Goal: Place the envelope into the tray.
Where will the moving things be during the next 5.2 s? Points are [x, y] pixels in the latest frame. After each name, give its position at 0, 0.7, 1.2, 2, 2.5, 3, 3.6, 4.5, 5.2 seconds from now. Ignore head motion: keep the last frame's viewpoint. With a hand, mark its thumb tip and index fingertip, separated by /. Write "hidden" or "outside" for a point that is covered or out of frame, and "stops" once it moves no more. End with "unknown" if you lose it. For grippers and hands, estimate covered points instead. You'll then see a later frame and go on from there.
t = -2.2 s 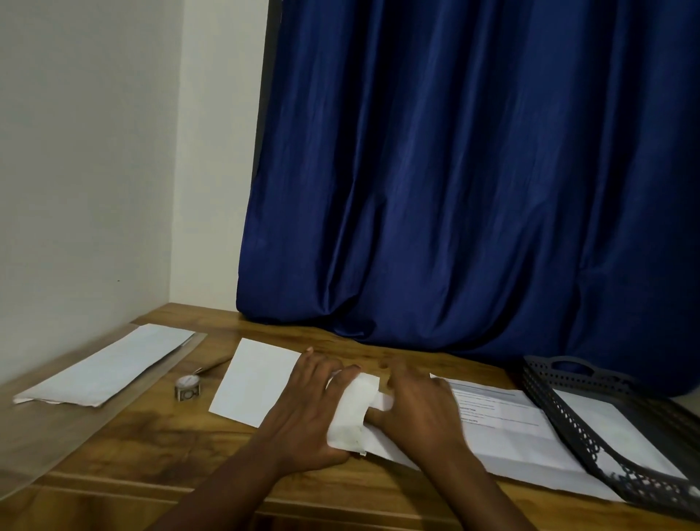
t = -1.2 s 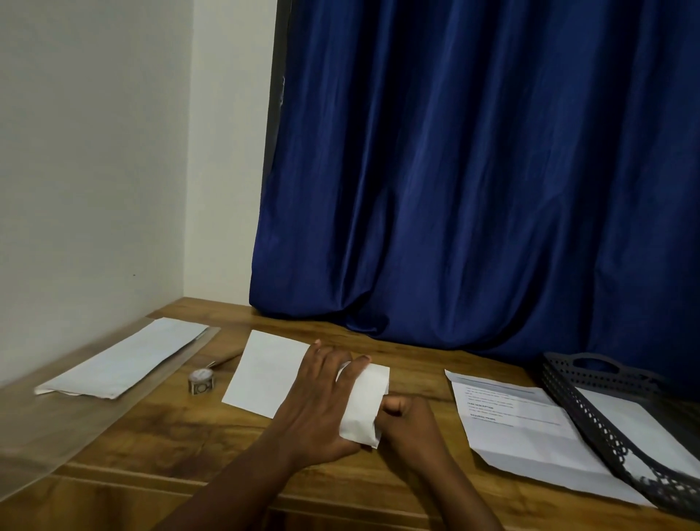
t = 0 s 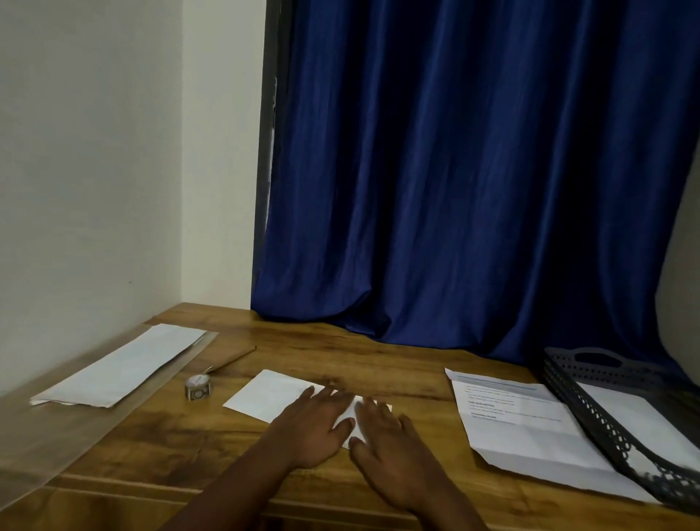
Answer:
white envelope: [306, 407] [314, 442] [312, 477] [318, 446] [313, 446] [324, 447] stops
roll of stamps: [198, 386] [198, 386] [198, 386] [198, 386] [198, 386] [203, 382] [370, 405] [378, 422] [368, 408]
left hand: [352, 417]/[352, 387] [316, 486]/[312, 421] [221, 486]/[230, 453] [259, 429]/[262, 426] [230, 393]/[217, 367] [217, 379]/[211, 374] [374, 426]/[373, 389] [378, 442]/[384, 405] [373, 422]/[372, 397]
right hand: [352, 434]/[355, 395] [344, 489]/[355, 422] [400, 491]/[393, 486] [357, 461]/[351, 412] [356, 458]/[358, 406] [361, 442]/[370, 396] [404, 409]/[396, 403] [399, 422]/[393, 423] [406, 419]/[401, 418]

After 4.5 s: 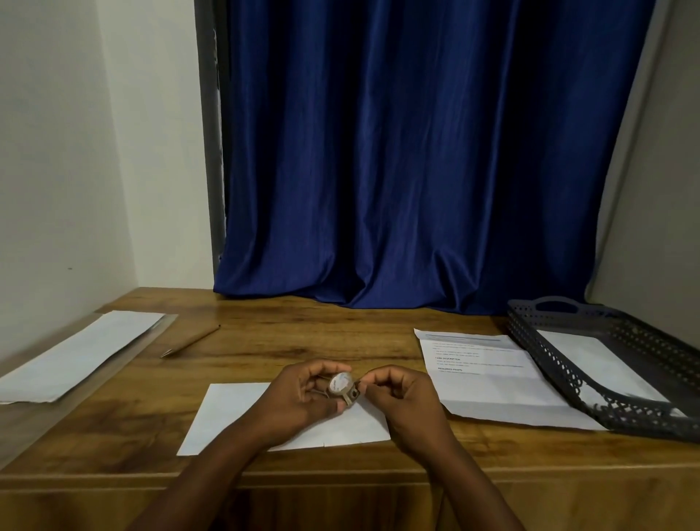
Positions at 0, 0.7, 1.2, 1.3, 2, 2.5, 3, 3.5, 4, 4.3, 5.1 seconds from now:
roll of stamps: [342, 386] [333, 374] [320, 354] [308, 345] [164, 366] stops
small postage stamp: hidden [362, 382] [357, 390] [357, 389] [355, 390] [369, 382] [351, 387] [346, 389] stops
left hand: [344, 406]/[349, 370] [339, 388]/[337, 364] [331, 371]/[317, 350] [319, 368]/[303, 346] [191, 365]/[160, 337] [342, 396]/[339, 379] [340, 395]/[338, 376] [342, 400]/[351, 383] [346, 401]/[357, 387] [348, 401]/[355, 391] [347, 402]/[347, 387]
right hand: [364, 385]/[358, 386] [372, 381]/[366, 381] [357, 385]/[363, 389] [356, 386]/[361, 390] [358, 393]/[362, 389] [376, 378]/[371, 379] [361, 377]/[356, 385] [351, 381]/[347, 384] [349, 386]/[346, 389] [345, 391]/[355, 377] [334, 388]/[354, 369]

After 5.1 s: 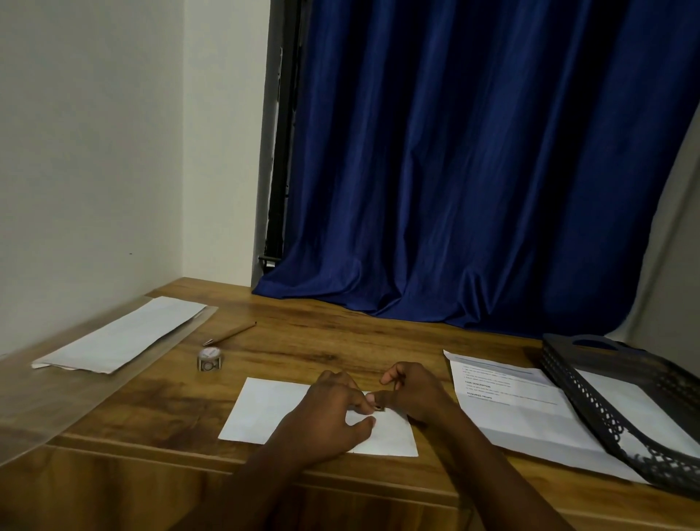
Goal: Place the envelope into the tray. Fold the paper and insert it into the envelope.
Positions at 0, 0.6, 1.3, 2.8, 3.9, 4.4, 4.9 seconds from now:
white envelope: [318, 417] [318, 418] [318, 418] [351, 415] [672, 398] [644, 414] [644, 414]
small postage stamp: [376, 403] [378, 405] [377, 405] [411, 406] outside [696, 458] [696, 458]
left hand: [378, 414]/[378, 399] [379, 416]/[377, 405] [375, 415]/[377, 389] [373, 388]/[351, 336] [481, 429]/[453, 388] [490, 436]/[460, 392] [511, 470]/[488, 431]
right hand: [363, 398]/[383, 383] [373, 376]/[385, 386] [375, 415]/[382, 380] [369, 395]/[369, 392] [674, 389]/[689, 389] [654, 413]/[674, 393] [540, 443]/[534, 408]

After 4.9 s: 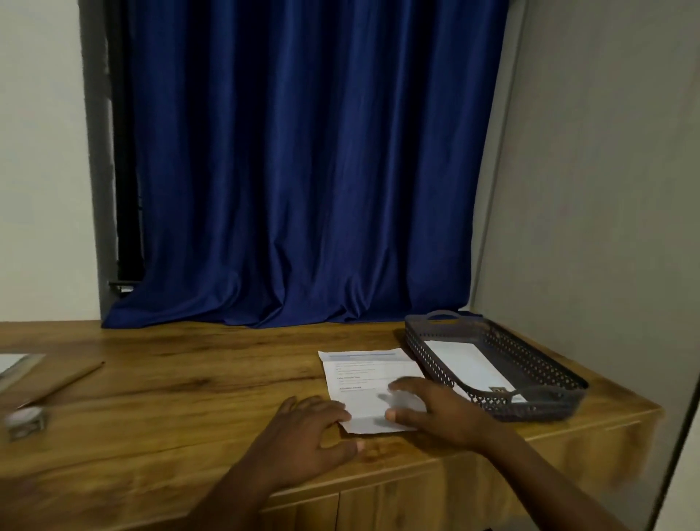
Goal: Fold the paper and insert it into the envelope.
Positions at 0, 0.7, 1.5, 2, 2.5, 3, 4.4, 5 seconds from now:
printed sheet of paper: [372, 389] [209, 425] [218, 445] [226, 417] [234, 383] [250, 397] [237, 395] [231, 462]
left hand: [365, 443]/[353, 413] outside/[161, 466] outside/[157, 468] [142, 444]/[148, 429] [183, 349]/[182, 355] [232, 405]/[238, 370] [237, 419]/[222, 381] outside/[204, 458]
right hand: [388, 411]/[388, 382] [226, 442]/[224, 442] [255, 400]/[255, 380] [298, 343]/[277, 368] [288, 350]/[279, 360] [284, 371]/[302, 341] [249, 398]/[262, 369] [265, 530]/[262, 443]

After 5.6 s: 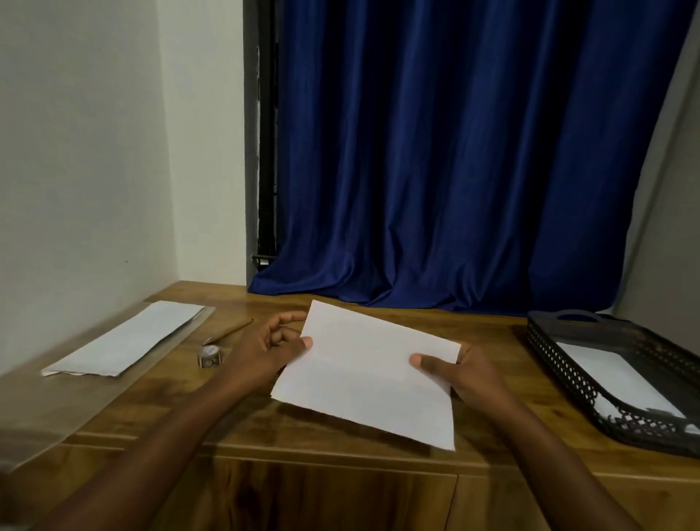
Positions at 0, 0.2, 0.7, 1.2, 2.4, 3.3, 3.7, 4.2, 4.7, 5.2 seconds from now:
printed sheet of paper: [370, 372] [368, 383] [361, 380] [363, 385] [354, 385] [361, 389] [366, 395] [344, 354] [356, 357] [379, 342]
left hand: [309, 341]/[306, 318] [325, 350]/[309, 315] [320, 362]/[318, 341] [332, 374]/[337, 348] [336, 378]/[342, 355] [340, 382]/[343, 356] [346, 387]/[344, 359] [338, 355]/[340, 353] [334, 355]/[338, 349] [298, 331]/[303, 331]
right hand: [413, 361]/[416, 354] [402, 374]/[407, 368] [396, 371]/[397, 360] [408, 379]/[395, 373] [368, 366]/[364, 352] [379, 385]/[395, 364] [386, 380]/[393, 374] [356, 357]/[355, 360] [389, 361]/[384, 354] [414, 347]/[408, 340]

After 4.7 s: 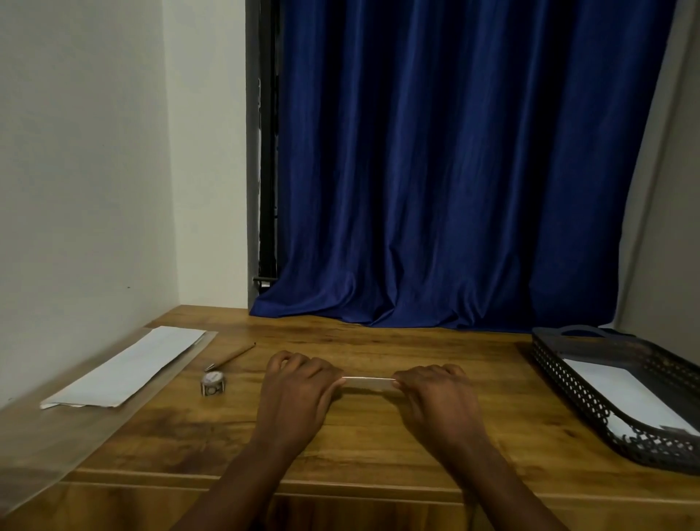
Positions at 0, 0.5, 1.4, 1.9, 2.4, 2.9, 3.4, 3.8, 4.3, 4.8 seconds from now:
printed sheet of paper: [363, 381] [385, 365] [300, 360] [345, 406] [351, 409] [352, 418] [352, 416] [354, 412] [364, 418] [431, 444]
white envelope: [128, 367] [128, 367] [128, 367] [128, 367] [128, 367] [128, 367] [151, 354] [149, 338] [252, 251] [381, 374]
left hand: [340, 380]/[344, 373] [304, 356]/[308, 356] [289, 352]/[293, 358] [341, 393]/[344, 390] [323, 368]/[326, 363] [161, 350]/[152, 342] [158, 371]/[125, 367] [132, 326]/[118, 342] [239, 283]/[247, 286] [369, 389]/[371, 406]
right hand: [397, 385]/[391, 377] [421, 369]/[414, 362] [357, 394]/[355, 406] [359, 385]/[353, 392] [360, 386]/[357, 396] [354, 393]/[356, 401] [353, 393]/[355, 399] [358, 390]/[358, 395] [370, 393]/[356, 382] [407, 389]/[402, 398]

